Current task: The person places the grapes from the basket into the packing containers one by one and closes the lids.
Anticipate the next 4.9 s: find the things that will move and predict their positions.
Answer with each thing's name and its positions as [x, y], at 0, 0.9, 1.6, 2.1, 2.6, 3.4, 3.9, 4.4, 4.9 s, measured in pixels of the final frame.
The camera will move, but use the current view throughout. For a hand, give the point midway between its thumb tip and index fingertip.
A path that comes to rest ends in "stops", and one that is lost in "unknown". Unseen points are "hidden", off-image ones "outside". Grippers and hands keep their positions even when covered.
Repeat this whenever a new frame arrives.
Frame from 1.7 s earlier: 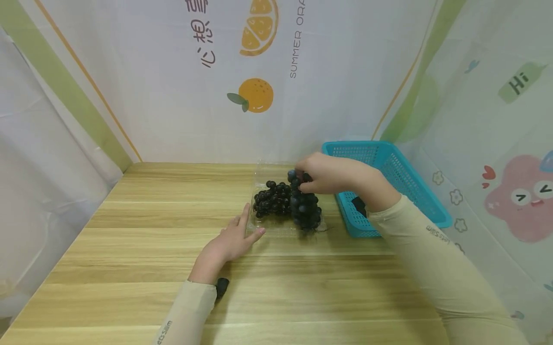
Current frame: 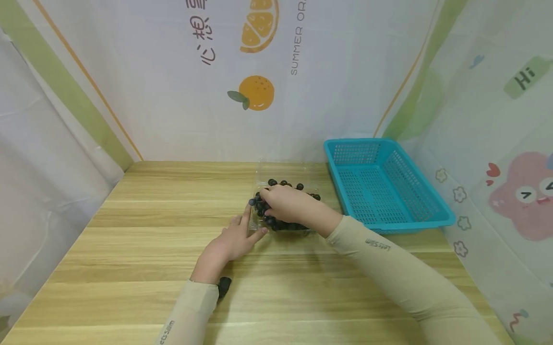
right hand: [259, 208] [263, 220] [266, 219] [259, 206] [258, 218] [263, 221] [298, 223] [301, 221] [309, 203]

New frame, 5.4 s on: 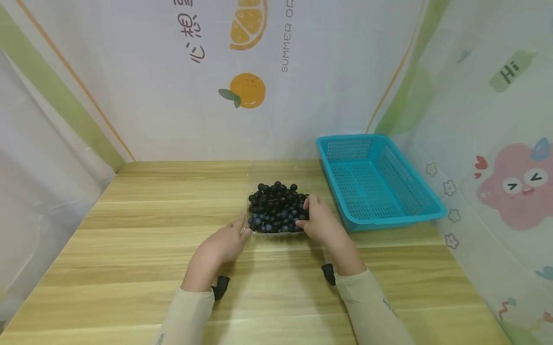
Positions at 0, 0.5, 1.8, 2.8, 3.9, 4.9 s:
bunch of dark grapes: [277, 218] [276, 231] stops
clear plastic clamshell container: [279, 209] [276, 219] stops
left hand: [243, 221] [231, 209] [228, 187] [232, 229] [236, 234] [236, 233]
right hand: [297, 216] [302, 208] [317, 189] [314, 234] [312, 242] [314, 235]

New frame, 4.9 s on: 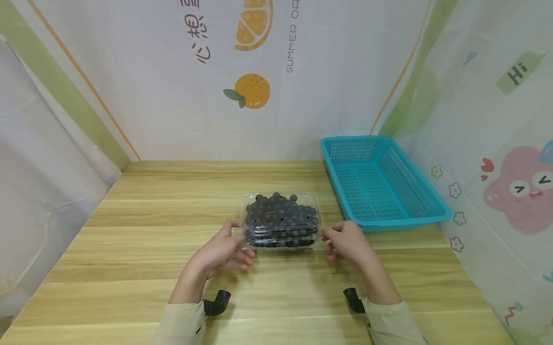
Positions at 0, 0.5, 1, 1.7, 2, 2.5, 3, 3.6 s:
bunch of dark grapes: [281, 229] [281, 229] [281, 229] [281, 215] [280, 208] [278, 200] stops
clear plastic clamshell container: [281, 221] [281, 221] [282, 222] [281, 208] [280, 201] [278, 194] stops
left hand: [239, 233] [239, 233] [240, 242] [241, 227] [242, 219] [241, 210] stops
right hand: [317, 236] [316, 237] [313, 246] [311, 232] [309, 223] [305, 211] stops

